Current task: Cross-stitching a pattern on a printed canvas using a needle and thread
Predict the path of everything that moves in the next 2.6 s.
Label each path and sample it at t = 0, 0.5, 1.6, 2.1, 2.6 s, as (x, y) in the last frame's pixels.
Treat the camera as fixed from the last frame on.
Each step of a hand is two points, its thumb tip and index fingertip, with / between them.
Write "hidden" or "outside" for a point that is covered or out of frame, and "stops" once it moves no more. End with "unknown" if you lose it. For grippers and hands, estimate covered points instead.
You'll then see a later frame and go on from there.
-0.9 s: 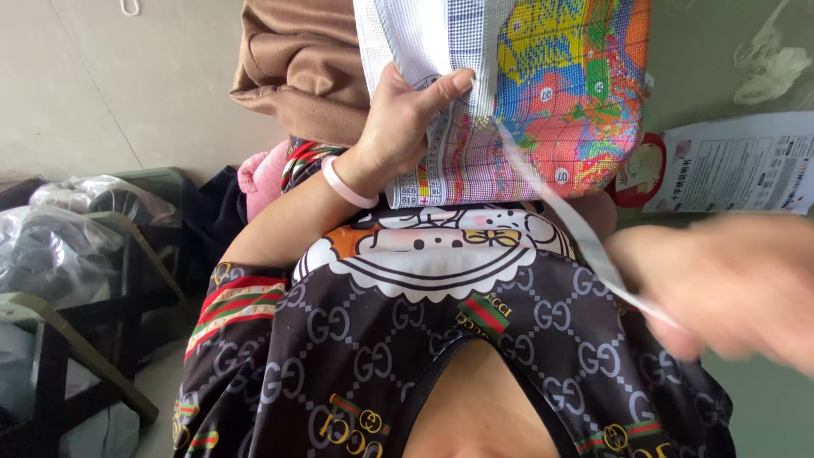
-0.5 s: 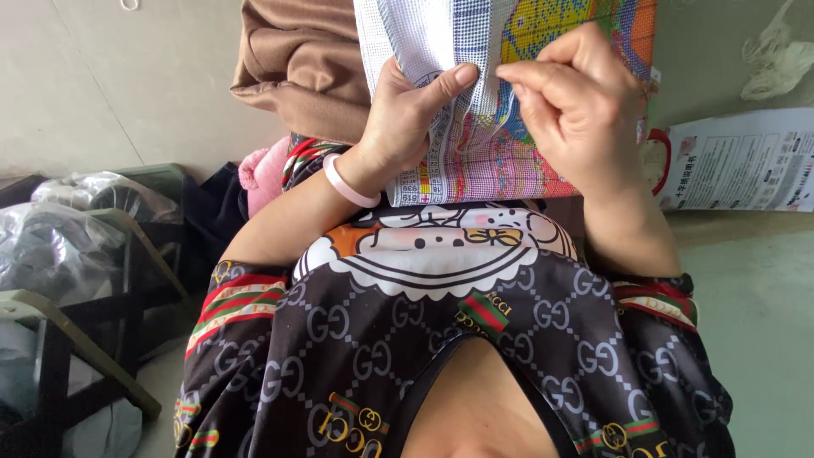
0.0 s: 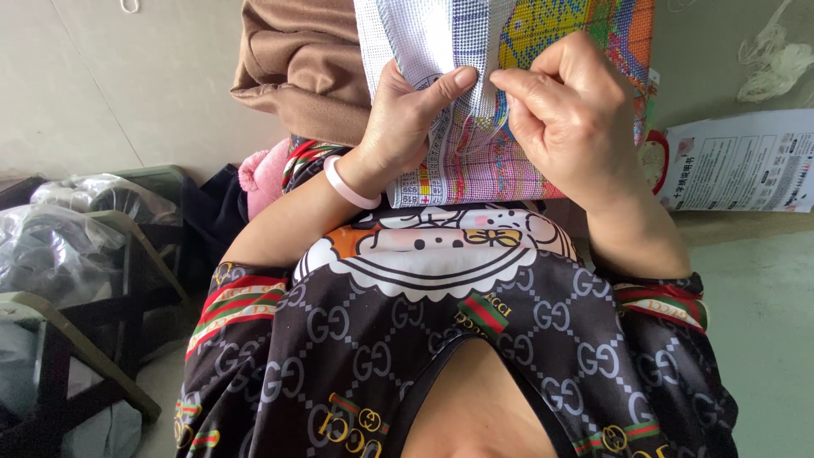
needle with white thread: (490, 80) (492, 82) (489, 82) (458, 81) (626, 53)
right hand: (520, 77)/(499, 74) (514, 64)/(500, 72) (513, 67)/(500, 73) (470, 71)/(463, 64) (737, 102)/(668, 79)

